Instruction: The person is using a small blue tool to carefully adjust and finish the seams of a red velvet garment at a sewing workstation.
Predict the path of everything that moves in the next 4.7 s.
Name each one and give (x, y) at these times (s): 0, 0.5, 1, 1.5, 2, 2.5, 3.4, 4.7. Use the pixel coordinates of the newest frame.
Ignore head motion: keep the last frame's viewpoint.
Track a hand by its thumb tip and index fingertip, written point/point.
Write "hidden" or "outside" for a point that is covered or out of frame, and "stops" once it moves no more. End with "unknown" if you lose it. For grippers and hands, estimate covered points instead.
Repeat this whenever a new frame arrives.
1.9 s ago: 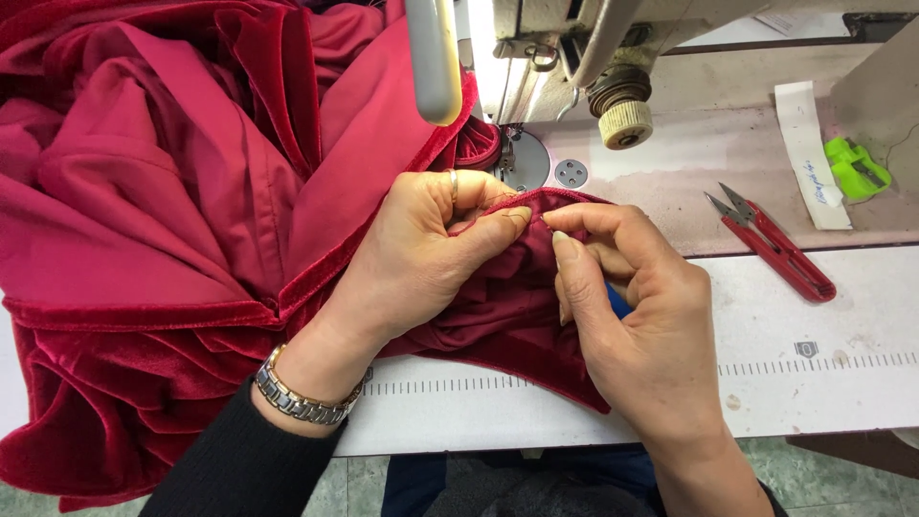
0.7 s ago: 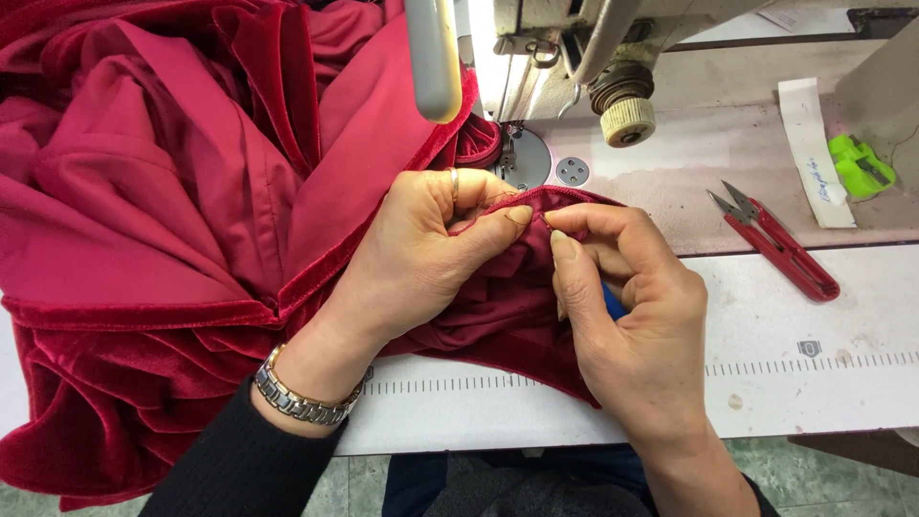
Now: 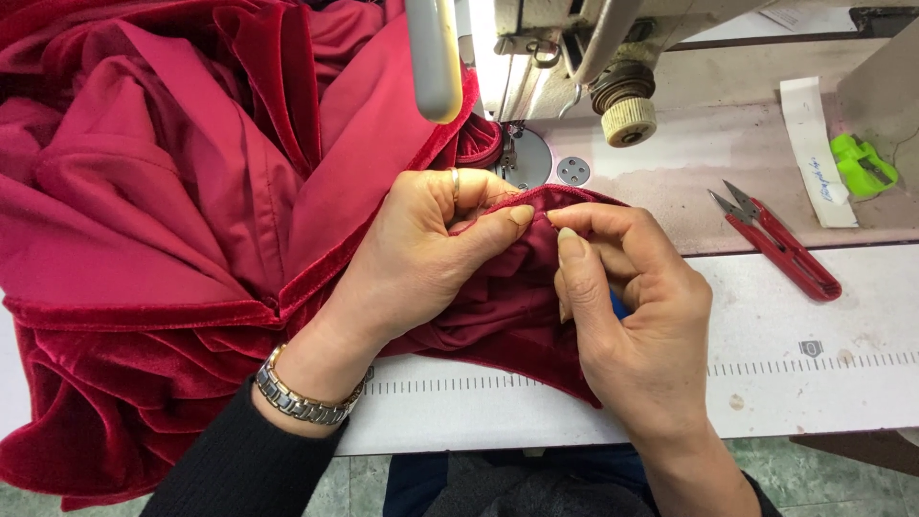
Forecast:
red velvet garment: (251, 237) (252, 238) (243, 236) (234, 243) (241, 247) (238, 247) (247, 249) (249, 252)
blue seam ripper: (616, 302) (691, 192) (656, 243) (673, 221) (624, 203) (622, 299) stops
left hand: (529, 210)/(528, 237) (534, 216)/(519, 252) (529, 236)/(533, 215) (493, 244)/(537, 239) (537, 216)/(504, 252) (522, 205)/(492, 252) (527, 222)/(525, 247) (525, 223)/(518, 254)
right hand: (568, 241)/(554, 224) (701, 188)/(663, 187) (605, 226)/(582, 232) (613, 203)/(614, 241) (570, 188)/(573, 199) (567, 248)/(544, 223) (559, 254)/(544, 228) (559, 257)/(542, 233)

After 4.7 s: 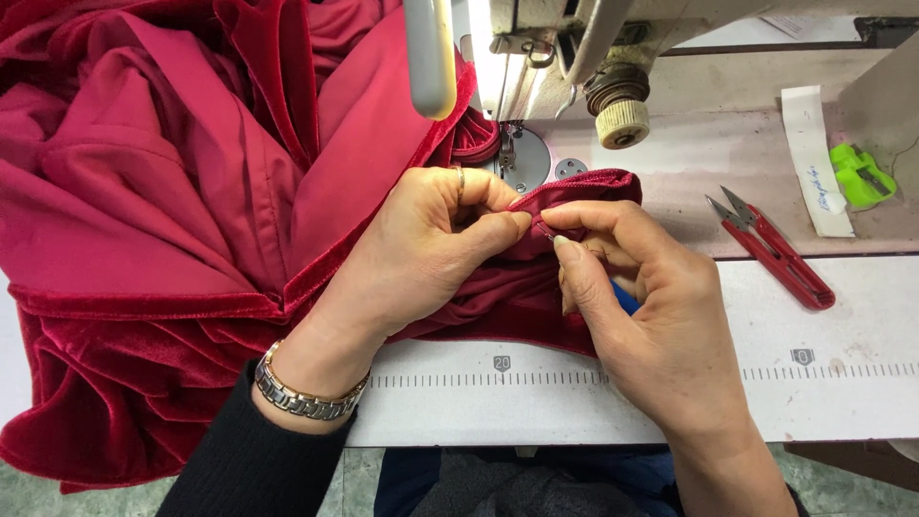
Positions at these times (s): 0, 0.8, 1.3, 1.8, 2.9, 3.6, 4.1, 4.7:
blue seam ripper: (620, 294) (618, 294) (618, 294) hidden hidden (665, 228) (645, 259) (621, 297)
left hand: (529, 216)/(522, 245) (532, 218)/(526, 241) (536, 218)/(526, 246) (547, 224)/(539, 246) (535, 229)/(535, 247) (533, 219)/(525, 246) stops
right hand: (562, 250)/(545, 226) (561, 251)/(546, 226) (557, 246)/(549, 224) (596, 219)/(568, 212) (629, 220)/(608, 220) (612, 200)/(618, 210) (586, 242)/(558, 222) (559, 247)/(553, 231)

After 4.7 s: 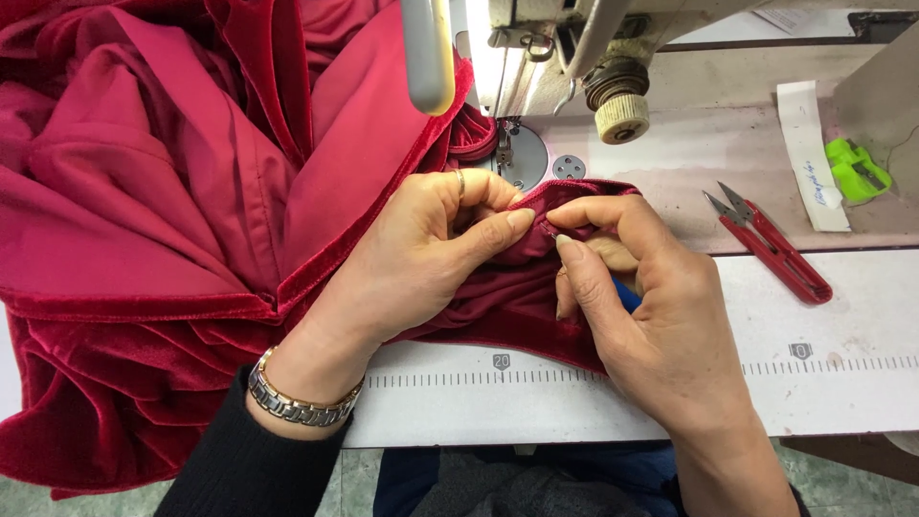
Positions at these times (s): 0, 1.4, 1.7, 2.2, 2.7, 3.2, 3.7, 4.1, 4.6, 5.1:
blue seam ripper: (625, 294) (629, 266) (591, 248) (683, 248) (715, 218) (677, 255) (638, 295) (627, 290) (637, 258) (737, 219)
left hand: (530, 215)/(527, 236) (534, 219)/(531, 235) (539, 224)/(537, 238) (538, 220)/(533, 239) (565, 243)/(539, 242) (526, 201)/(502, 236) (536, 209)/(532, 235) (538, 212)/(544, 237) (546, 214)/(537, 244) (537, 203)/(545, 223)
right hand: (562, 245)/(556, 229) (568, 235)/(584, 221) (552, 226)/(570, 233) (626, 217)/(633, 226) (671, 181)/(675, 195) (692, 193)/(648, 162) (576, 240)/(564, 200) (567, 237)/(569, 199) (567, 228)/(563, 183) (682, 174)/(691, 185)

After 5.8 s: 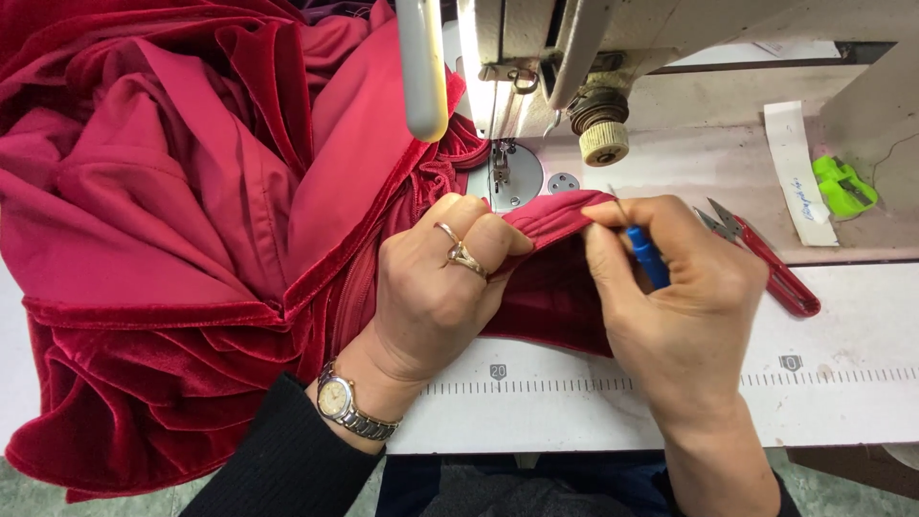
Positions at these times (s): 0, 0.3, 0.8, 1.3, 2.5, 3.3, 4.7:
blue seam ripper: (645, 256) (640, 262) (640, 275) (613, 311) (609, 306) (597, 309) (618, 243)
left hand: (502, 223)/(512, 246) (534, 232)/(532, 198) (490, 220)/(498, 251) (497, 232)/(497, 252) (496, 222)/(491, 254) (500, 224)/(497, 253) (526, 226)/(514, 248)
right hand: (600, 217)/(592, 215) (595, 231)/(588, 228) (598, 236)/(608, 206) (552, 255)/(545, 224) (552, 252)/(544, 224) (543, 245)/(526, 210) (564, 232)/(543, 212)

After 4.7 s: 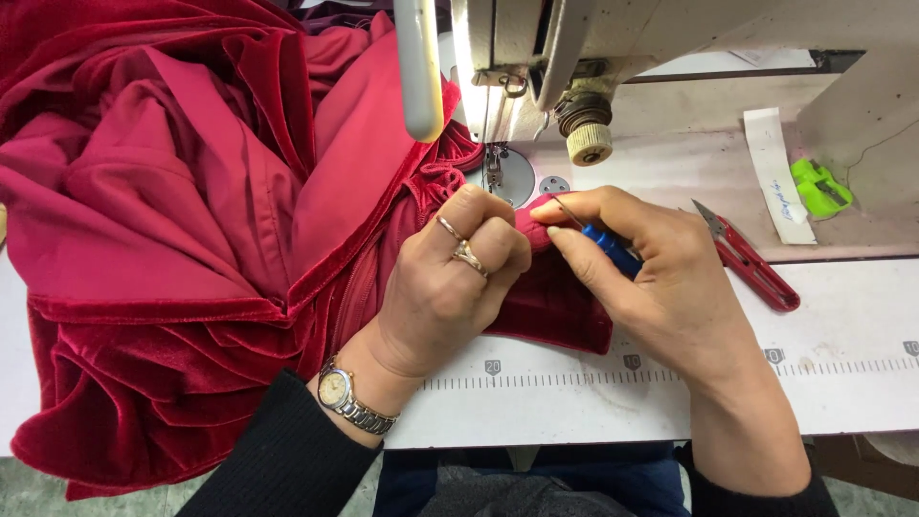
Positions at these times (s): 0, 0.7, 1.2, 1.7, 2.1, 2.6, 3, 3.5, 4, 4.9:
blue seam ripper: (607, 246) (622, 242) (603, 253) (631, 254) (618, 270) (600, 291) (600, 291) (590, 247) (633, 250) (611, 299)
left hand: (520, 230)/(509, 251) (519, 230)/(512, 251) (496, 228)/(500, 269) (514, 228)/(510, 222) (502, 197)/(496, 251) (504, 197)/(461, 251) (505, 200)/(472, 253) (511, 207)/(478, 257) (524, 213)/(507, 254) (524, 220)/(516, 245)
right hand: (556, 236)/(537, 217) (553, 231)/(555, 240) (560, 228)/(559, 241) (572, 233)/(554, 222) (593, 224)/(560, 199) (541, 252)/(527, 222) (542, 249)/(529, 223) (541, 223)/(552, 232) (586, 230)/(587, 174) (553, 257)/(535, 226)

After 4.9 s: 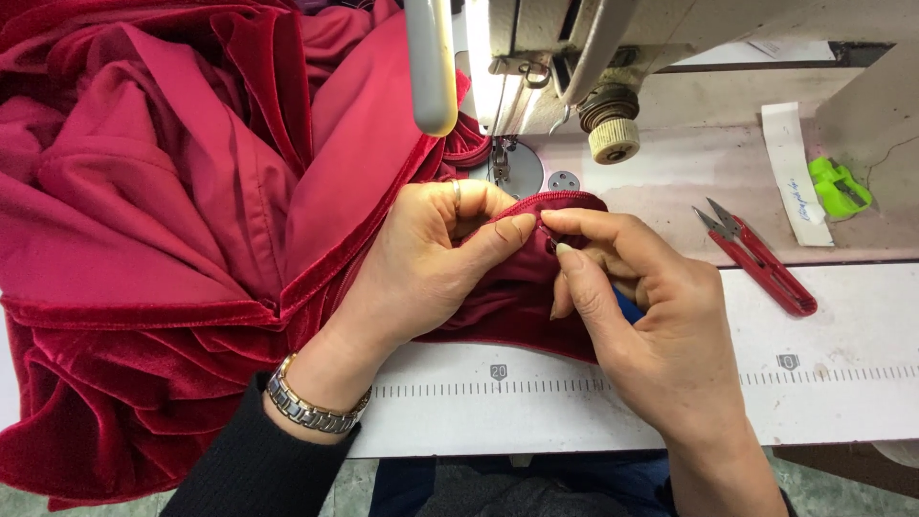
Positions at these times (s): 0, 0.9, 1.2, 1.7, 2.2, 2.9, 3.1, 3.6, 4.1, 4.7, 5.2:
blue seam ripper: (625, 303) (619, 303) (613, 307) hidden hidden (679, 267) (664, 279) (627, 310) stops
right hand: (563, 258)/(544, 224) (559, 257)/(541, 228) (559, 259)/(545, 227) (555, 247)/(544, 222) (565, 228)/(558, 248) (692, 192)/(645, 205) (582, 247)/(566, 225) (565, 255)/(550, 240) stops

